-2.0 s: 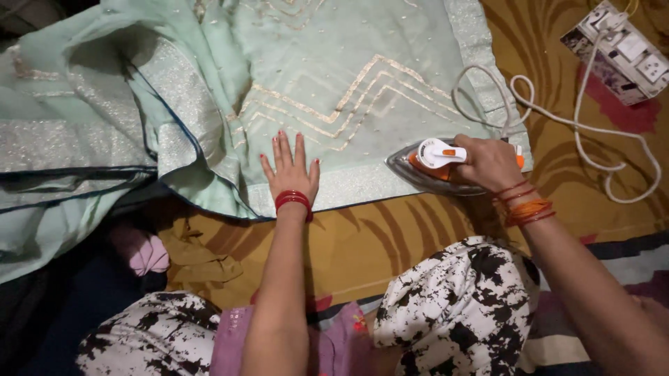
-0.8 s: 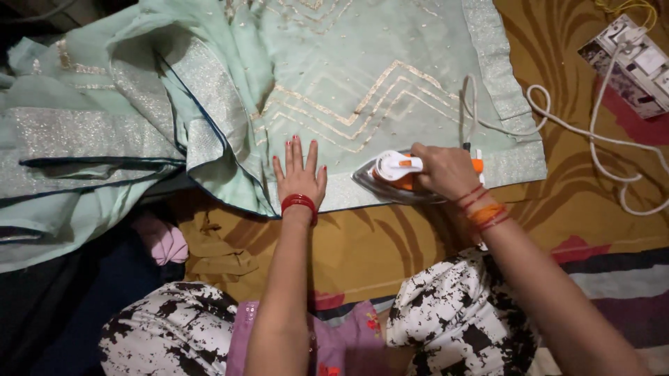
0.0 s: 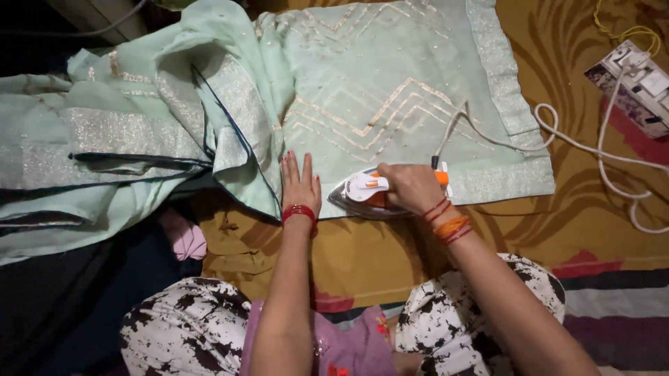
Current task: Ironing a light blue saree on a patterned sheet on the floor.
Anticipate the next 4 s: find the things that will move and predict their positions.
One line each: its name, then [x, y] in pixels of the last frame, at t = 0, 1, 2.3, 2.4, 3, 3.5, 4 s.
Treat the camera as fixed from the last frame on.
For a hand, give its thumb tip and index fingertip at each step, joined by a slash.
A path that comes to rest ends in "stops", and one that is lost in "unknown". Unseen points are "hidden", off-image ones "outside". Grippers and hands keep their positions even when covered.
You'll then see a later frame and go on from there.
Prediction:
orange and white iron: [378, 193] [355, 190] [339, 151] [338, 138] [346, 129] [337, 88] [392, 116]
left hand: [316, 177]/[306, 154] [309, 183]/[297, 160] [308, 185]/[296, 161] [307, 185]/[294, 161] [309, 156]/[304, 130] [317, 132]/[304, 109] [321, 133]/[307, 108]
right hand: [391, 185]/[387, 174] [344, 175]/[355, 168] [340, 123]/[350, 124] [337, 110]/[348, 110] [345, 105]/[357, 104] [331, 67]/[346, 64] [390, 93]/[404, 92]

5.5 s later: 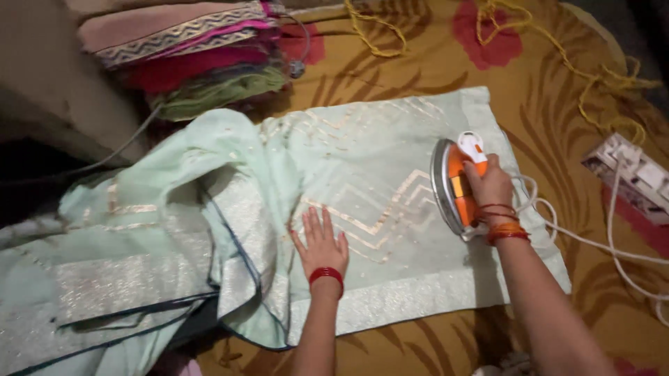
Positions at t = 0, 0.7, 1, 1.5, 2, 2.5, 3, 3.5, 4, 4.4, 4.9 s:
orange and white iron: [461, 185] [463, 153] [446, 183] [432, 154] [408, 206] [381, 162] [366, 196] [356, 177] [352, 191] [348, 154] [357, 172]
right hand: [465, 165]/[485, 164] [468, 131]/[487, 130] [448, 163]/[465, 158] [432, 138]/[449, 132] [410, 196]/[418, 180] [381, 148]/[390, 134] [372, 185]/[377, 170] [361, 165]/[368, 151] [358, 182]/[363, 167] [353, 142]/[357, 128] [366, 161]/[371, 148]

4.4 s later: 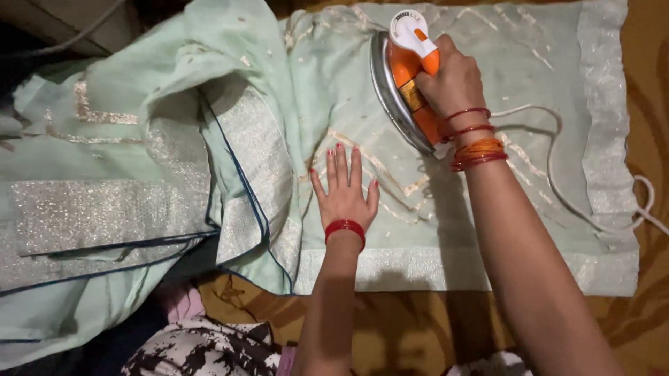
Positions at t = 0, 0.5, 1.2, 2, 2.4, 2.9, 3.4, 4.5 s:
orange and white iron: [412, 89] [418, 117] [494, 144] [564, 149] [569, 114] [613, 202] [620, 147] [599, 235]
left hand: [373, 183]/[353, 149] [372, 182]/[353, 148] [372, 182]/[353, 147] [374, 182]/[356, 147] [376, 181]/[358, 146] [379, 179]/[362, 145] [377, 183]/[362, 148] [391, 219]/[380, 183]
right hand: [424, 73]/[435, 54] [435, 103]/[447, 86] [515, 132]/[530, 118] [591, 141]/[612, 131] [597, 103]/[620, 90] [640, 197]/outside [651, 146]/outside [609, 229]/[636, 221]

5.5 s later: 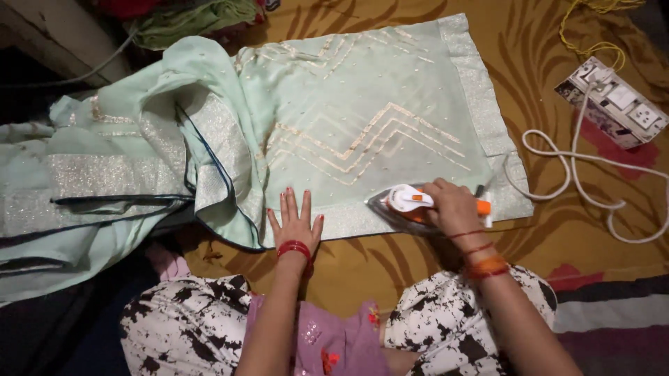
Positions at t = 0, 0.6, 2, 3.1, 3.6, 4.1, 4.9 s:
orange and white iron: [420, 209] [370, 214] [314, 195] [357, 206] [372, 194] [386, 177] [431, 167]
left hand: [320, 217]/[305, 190] [303, 216]/[282, 189] [300, 213]/[283, 186] [305, 215]/[280, 185] [326, 209]/[311, 179] [353, 205]/[334, 176] [355, 206]/[337, 177]
right hand: [426, 209]/[424, 193] [357, 214]/[372, 193] [306, 170]/[316, 175] [354, 188]/[370, 183] [371, 174]/[386, 175] [388, 160]/[403, 161] [433, 150]/[448, 150]

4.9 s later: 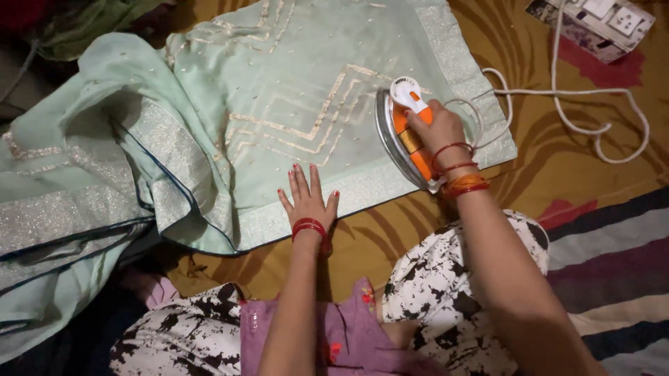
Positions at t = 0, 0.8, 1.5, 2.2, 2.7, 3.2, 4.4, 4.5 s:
orange and white iron: [410, 136] [442, 127] [540, 118] [526, 125] [529, 135] [522, 115] [508, 121] [506, 117]
white iron power cord: [549, 93] [549, 93] [549, 93] [549, 93] [597, 84] [591, 80] [579, 95] [579, 95]
left hand: [335, 194]/[310, 167] [334, 195]/[309, 167] [353, 181]/[334, 154] [388, 164]/[375, 137] [494, 59]/[505, 50] [527, 33]/[522, 32] [365, 171]/[356, 140] [364, 171]/[355, 141]
right hand: [408, 117]/[426, 112] [441, 110]/[462, 103] [536, 111]/[553, 100] [527, 117]/[539, 110] [529, 131]/[545, 114] [519, 112]/[532, 101] [508, 108]/[534, 98] [508, 104]/[533, 97]

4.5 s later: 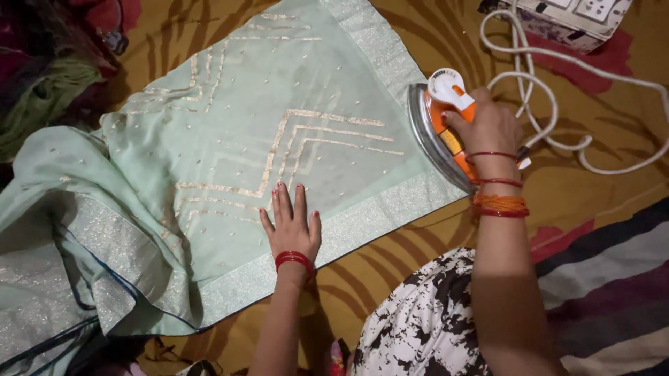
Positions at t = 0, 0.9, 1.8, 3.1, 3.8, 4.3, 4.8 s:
orange and white iron: [448, 131] [447, 130] [440, 129] [411, 154] [327, 148] [298, 163] [288, 168]
left hand: [314, 214]/[298, 185] [315, 214]/[299, 185] [315, 215]/[299, 186] [315, 214]/[298, 185] [313, 215]/[286, 188] [238, 232]/[210, 212] [239, 239]/[213, 216]
right hand: [446, 117]/[473, 104] [447, 117]/[472, 103] [439, 116]/[461, 108] [408, 143]/[424, 125] [315, 138]/[335, 123] [285, 166]/[305, 139] [274, 166]/[292, 142]

